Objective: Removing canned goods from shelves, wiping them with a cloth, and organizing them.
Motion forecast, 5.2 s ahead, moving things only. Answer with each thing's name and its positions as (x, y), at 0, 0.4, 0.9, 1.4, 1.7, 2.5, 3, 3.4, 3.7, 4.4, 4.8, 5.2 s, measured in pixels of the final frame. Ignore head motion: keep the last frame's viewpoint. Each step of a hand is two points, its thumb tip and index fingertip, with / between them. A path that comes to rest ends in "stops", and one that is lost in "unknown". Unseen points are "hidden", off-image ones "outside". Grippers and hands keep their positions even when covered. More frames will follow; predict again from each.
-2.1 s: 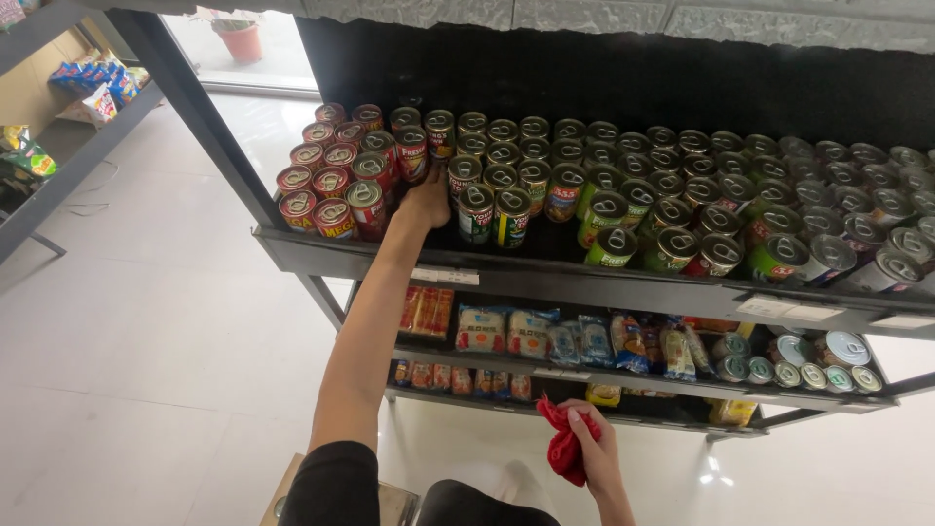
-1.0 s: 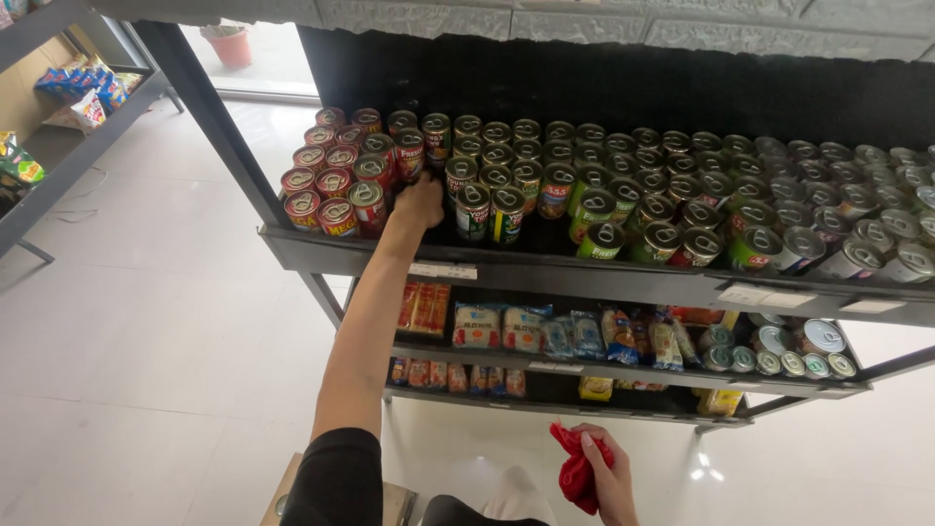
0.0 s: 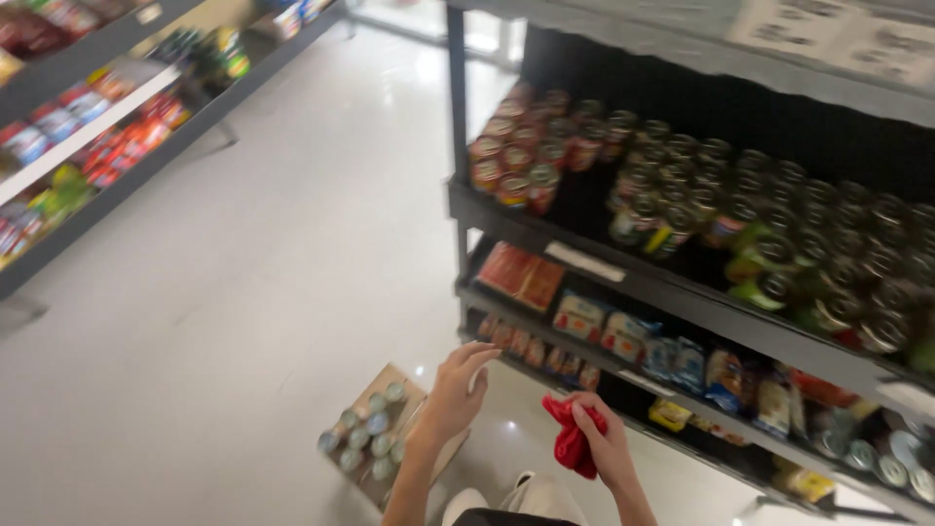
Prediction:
red cloth: (574, 435) (441, 408) (376, 391) (409, 397) (412, 359) (475, 311) (487, 326) (609, 353) (735, 394) (798, 376) (828, 425) (761, 475)
red and green labelled can: (396, 393) (396, 393) (396, 393) (390, 388) (388, 363) (470, 316) (474, 322) (570, 333) (661, 370) (690, 411) (706, 434) (694, 409)
left hand: (484, 376)/(498, 352) (383, 403)/(391, 382) (349, 413)/(349, 398) (392, 393)/(377, 371) (392, 358)/(369, 339) (468, 295)/(472, 302) (446, 270)/(475, 295) (574, 331)/(589, 333) (694, 353)/(692, 351) (755, 341)/(737, 330) (779, 418)/(722, 376) (730, 404)/(727, 395)
right hand: (579, 409)/(569, 411) (430, 386)/(433, 390) (362, 374)/(368, 378) (399, 376)/(403, 382) (410, 332)/(412, 339) (482, 315)/(485, 294) (494, 326)/(499, 295) (614, 345)/(620, 327) (728, 387)/(739, 366) (785, 379)/(804, 358) (832, 424)/(840, 406) (749, 473)/(773, 462)

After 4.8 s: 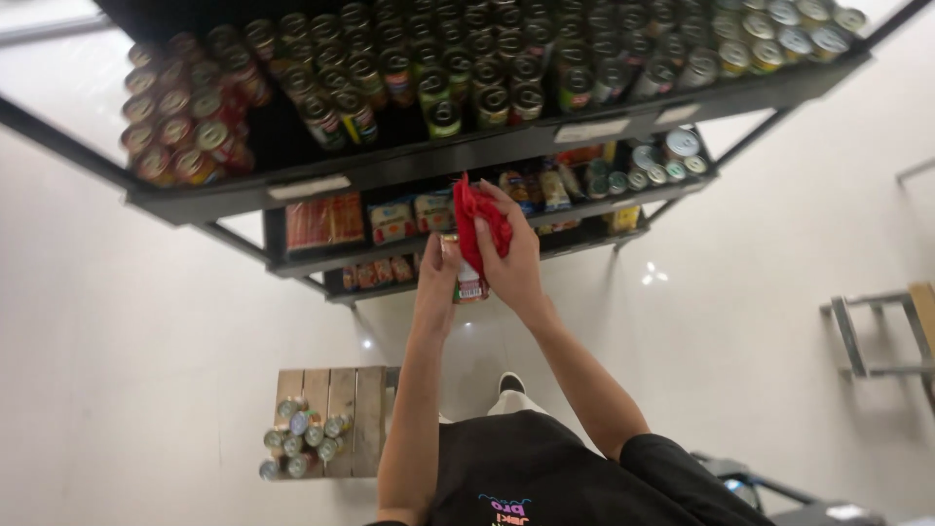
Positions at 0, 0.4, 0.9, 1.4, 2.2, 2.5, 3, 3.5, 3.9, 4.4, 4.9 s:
red cloth: (478, 224) (455, 291) (373, 310) (333, 286) (337, 294) (348, 314) (368, 353) (385, 306) (350, 290) (357, 289) (282, 330)
red and green labelled can: (465, 272) (444, 264) (371, 283) (349, 291) (351, 320) (352, 332) (365, 379) (358, 293) (358, 307) (326, 323) (281, 290)
left hand: (458, 239)/(444, 224) (431, 251)/(448, 238) (353, 286)/(391, 271) (328, 276)/(354, 266) (307, 305)/(324, 259) (307, 280)/(346, 304) (363, 327)/(388, 329) (316, 276)/(345, 283) (313, 285)/(353, 302) (272, 300)/(310, 317) (226, 290)/(281, 274)
right hand: (478, 222)/(477, 205) (448, 296)/(456, 277) (362, 318)/(361, 298) (330, 293)/(325, 272) (322, 309)/(329, 284) (335, 331)/(335, 311) (378, 381)/(358, 359) (360, 282)/(378, 287) (333, 281)/(338, 269) (341, 254)/(348, 272) (268, 363)/(268, 304)

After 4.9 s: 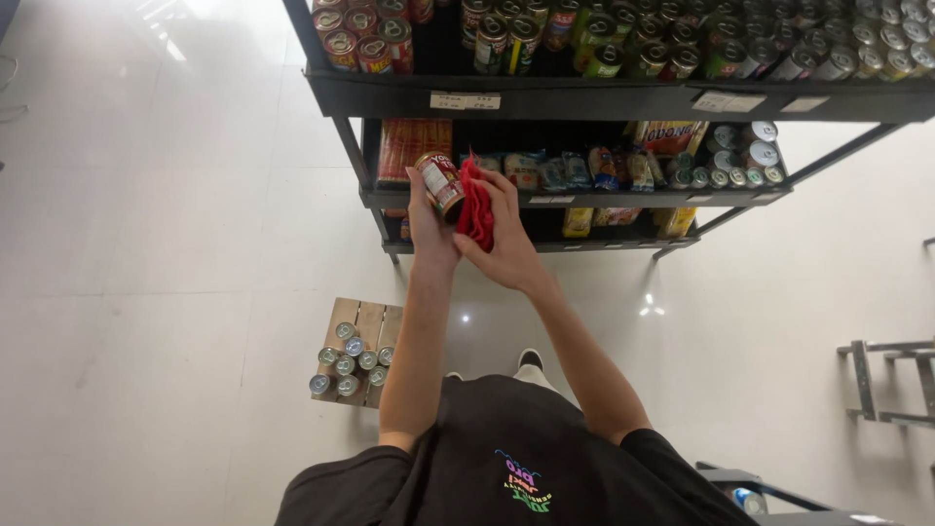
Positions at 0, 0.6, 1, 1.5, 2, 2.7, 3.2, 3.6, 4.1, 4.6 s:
red cloth: (475, 205) (420, 178) (444, 227) (450, 184) (453, 231) (521, 167) (548, 93) (543, 83) (539, 88) (552, 124)
red and green labelled can: (441, 186) (410, 195) (399, 179) (412, 173) (405, 187) (487, 144) (504, 68) (483, 13) (458, 1) outside
left hand: (404, 168)/(448, 169) (380, 162)/(409, 157) (383, 144)/(399, 163) (381, 150)/(421, 149) (395, 152)/(390, 175) (506, 153)/(475, 122) (518, 82)/(486, 43) (499, 21)/outside (467, 9)/outside (460, 43)/(454, 8)
right hand: (455, 233)/(468, 178) (431, 203)/(410, 179) (429, 215)/(423, 200) (456, 197)/(439, 167) (451, 213)/(435, 195) (512, 151)/(512, 142) (537, 105)/(545, 70) (536, 94)/(537, 60) (533, 99)/(535, 68) (547, 132)/(548, 108)

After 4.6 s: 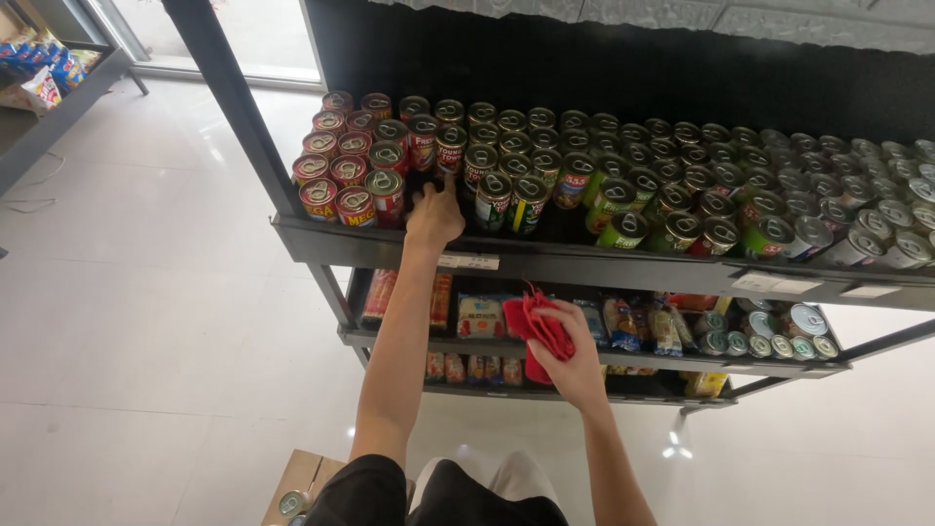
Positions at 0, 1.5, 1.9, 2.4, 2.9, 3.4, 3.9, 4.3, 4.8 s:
red cloth: (538, 330) (299, 495) (298, 507) (307, 456) (102, 468) (296, 340) (422, 399) (615, 388) (640, 492)
Young's Town sardine can: hidden hidden hidden (272, 523) (104, 488) (296, 360) (434, 400) (527, 427) (581, 490)
left hand: (449, 214)/(447, 180) (304, 518)/(277, 513) (302, 515)/(270, 508) (274, 525)/outside outside/(29, 458) (186, 326)/(277, 317) (392, 339)/(442, 347) (581, 421)/(523, 375) (643, 500)/(586, 417)
right hand: (531, 339)/(534, 311) (320, 500)/(287, 499) (314, 515)/(287, 510) (312, 470)/(293, 450) (87, 480)/(58, 422) (289, 345)/(274, 311) (405, 438)/(407, 378) (624, 369)/(608, 364) (731, 504)/(705, 407)

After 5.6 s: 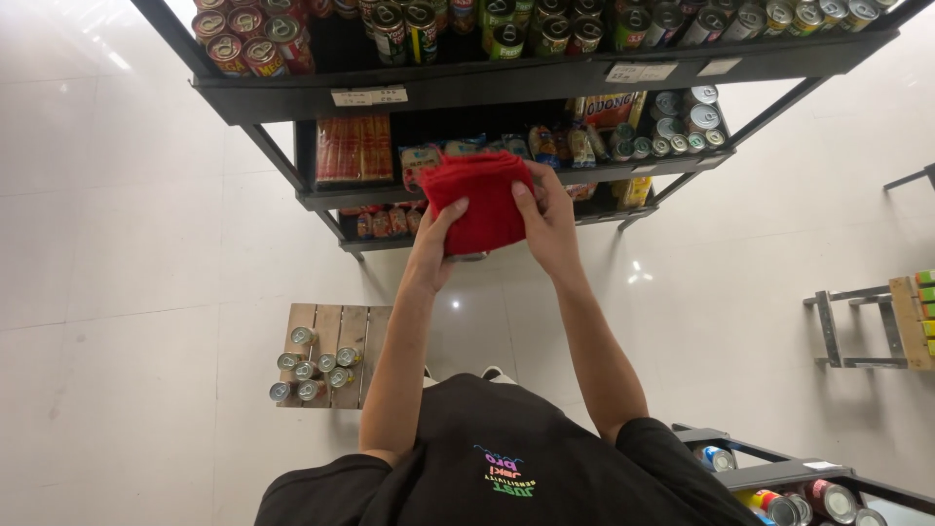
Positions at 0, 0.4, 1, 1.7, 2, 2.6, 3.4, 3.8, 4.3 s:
red cloth: (476, 203) (463, 211) (499, 197) (421, 194) (419, 204) (451, 145) (356, 218) (326, 219) (299, 250)
Young's Town sardine can: (465, 254) (440, 258) (435, 226) hidden hidden (431, 204) hidden hidden hidden
left hand: (467, 199)/(464, 187) (449, 204)/(449, 189) (434, 196)/(444, 179) (419, 191)/(439, 176) (399, 182)/(431, 167) (394, 175)/(439, 177) (338, 189)/(374, 191) (318, 203)/(351, 193) (291, 229)/(317, 225)
right hand: (514, 183)/(509, 162) (488, 211)/(495, 178) (505, 210)/(513, 185) (419, 206)/(420, 155) (428, 223)/(425, 177) (467, 140)/(469, 111) (357, 226)/(354, 195) (329, 222)/(322, 192) (303, 259)/(291, 230)

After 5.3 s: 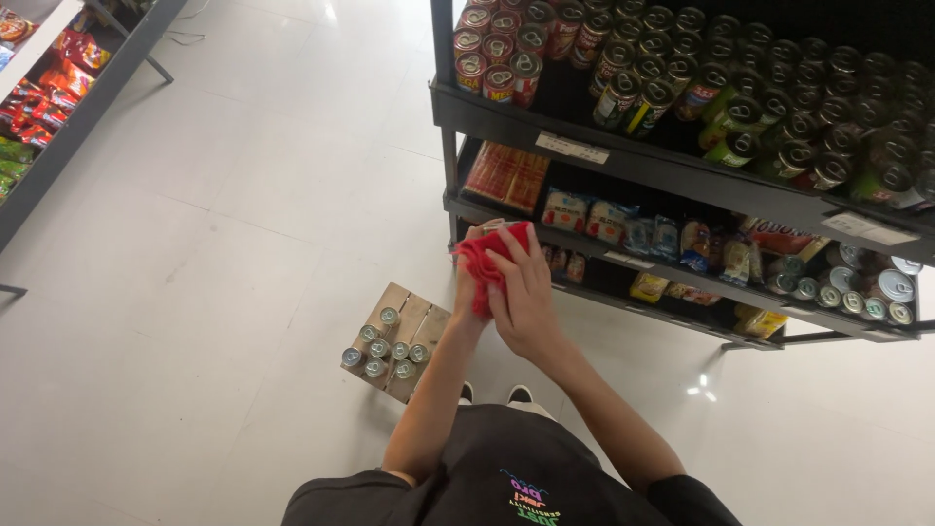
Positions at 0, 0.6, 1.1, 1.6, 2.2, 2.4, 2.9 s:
red cloth: (489, 263) (507, 253) (523, 246) (515, 244) (574, 225) (533, 236) (520, 231)
Young's Town sardine can: (491, 229) (508, 221) hidden hidden (512, 247) (514, 255) hidden
left hand: (478, 226)/(506, 224) (478, 229)/(498, 210) (497, 207)/(528, 227) (510, 215)/(542, 234) (488, 215)/(525, 241) (513, 229)/(531, 243) (514, 235)/(535, 238)
right hand: (490, 283)/(485, 251) (507, 269)/(506, 235) (533, 252)/(530, 215) (498, 267)/(520, 229) (585, 212)/(592, 200) (537, 227)/(553, 208) (495, 246)/(526, 205)

